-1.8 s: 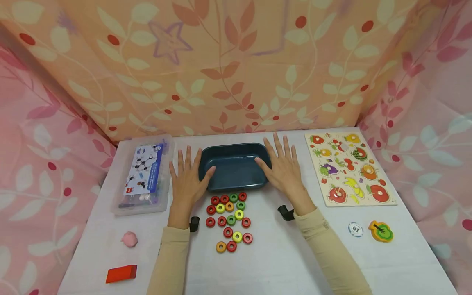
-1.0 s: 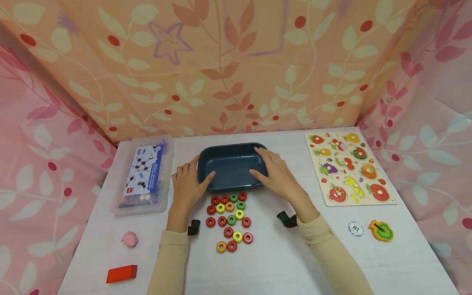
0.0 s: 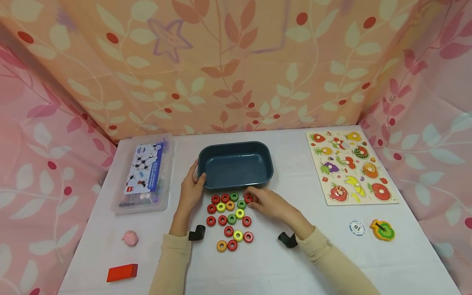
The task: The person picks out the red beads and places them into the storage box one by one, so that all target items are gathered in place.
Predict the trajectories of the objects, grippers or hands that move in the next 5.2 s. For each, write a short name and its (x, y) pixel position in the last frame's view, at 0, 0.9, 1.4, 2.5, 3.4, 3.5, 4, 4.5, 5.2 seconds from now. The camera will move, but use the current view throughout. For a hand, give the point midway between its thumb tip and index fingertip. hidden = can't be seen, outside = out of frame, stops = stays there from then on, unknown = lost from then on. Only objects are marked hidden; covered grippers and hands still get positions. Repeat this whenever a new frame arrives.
red ring bead: (249, 198) (232, 174) (210, 165) stops
red ring bead: (211, 209) (211, 209) (211, 209) (211, 209) (203, 216) (203, 216) (203, 215) (212, 213) (228, 173)
right hand: (245, 202) (228, 176) (220, 173) (211, 210) (204, 215) (202, 215) (201, 217) (209, 215) (226, 175)

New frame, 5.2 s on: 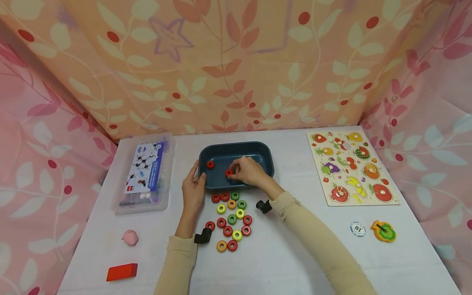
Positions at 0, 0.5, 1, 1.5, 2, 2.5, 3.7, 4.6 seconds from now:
red ring bead: (210, 225) (210, 225) (210, 225) (210, 226) (215, 211) (226, 175) (221, 177) (221, 177)
right hand: (226, 175) (224, 174) (215, 218) (207, 231) (212, 213) (224, 177) (216, 192) (217, 215)

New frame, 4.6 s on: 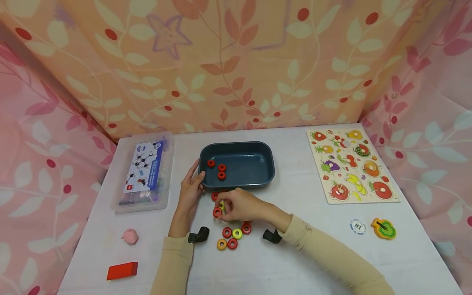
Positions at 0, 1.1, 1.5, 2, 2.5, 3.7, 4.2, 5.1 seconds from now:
red ring bead: (218, 212) (231, 172) (228, 172) (220, 174) stops
red ring bead: (215, 196) (215, 196) (215, 196) (215, 196) (219, 204) (238, 171) (232, 182) (232, 182)
right hand: (217, 214) (233, 172) (229, 173) (210, 204) (214, 207) (233, 173) (231, 173) (223, 200)

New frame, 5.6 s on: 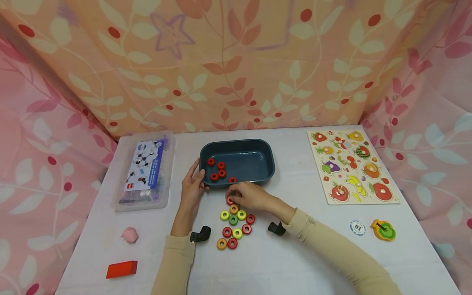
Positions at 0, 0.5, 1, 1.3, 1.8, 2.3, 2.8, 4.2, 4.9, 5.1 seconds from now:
red ring bead: (230, 199) (225, 201) (236, 169) (238, 174) (227, 173) stops
red ring bead: (246, 229) (246, 229) (246, 229) (246, 229) (246, 229) (246, 229) (247, 231) (239, 175) (227, 177) (227, 177)
right hand: (227, 200) (222, 203) (233, 170) (234, 175) (229, 178) (243, 212) (248, 230) (238, 176) (232, 186) (238, 207)

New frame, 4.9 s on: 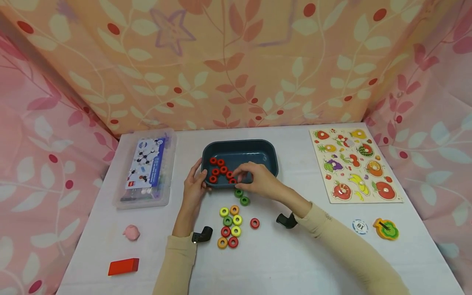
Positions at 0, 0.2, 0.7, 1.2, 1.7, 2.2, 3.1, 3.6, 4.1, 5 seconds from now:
red ring bead: (255, 223) (255, 223) (255, 224) (245, 178) (237, 171) (231, 167) stops
red ring bead: (226, 232) (226, 232) (226, 232) (226, 232) (226, 232) (226, 232) (225, 232) (224, 201) (245, 169) (232, 174)
right hand: (233, 185) (239, 205) (255, 227) (244, 184) (238, 172) (224, 183) (222, 236) (222, 205) (243, 170) (230, 190)

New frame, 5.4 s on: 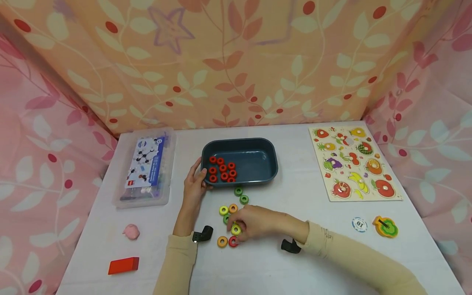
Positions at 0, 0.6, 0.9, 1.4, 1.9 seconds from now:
red ring bead: (233, 242) (231, 223) (244, 169) (248, 165) (235, 169)
right hand: (231, 238) (230, 226) (242, 175) (246, 166) (235, 170)

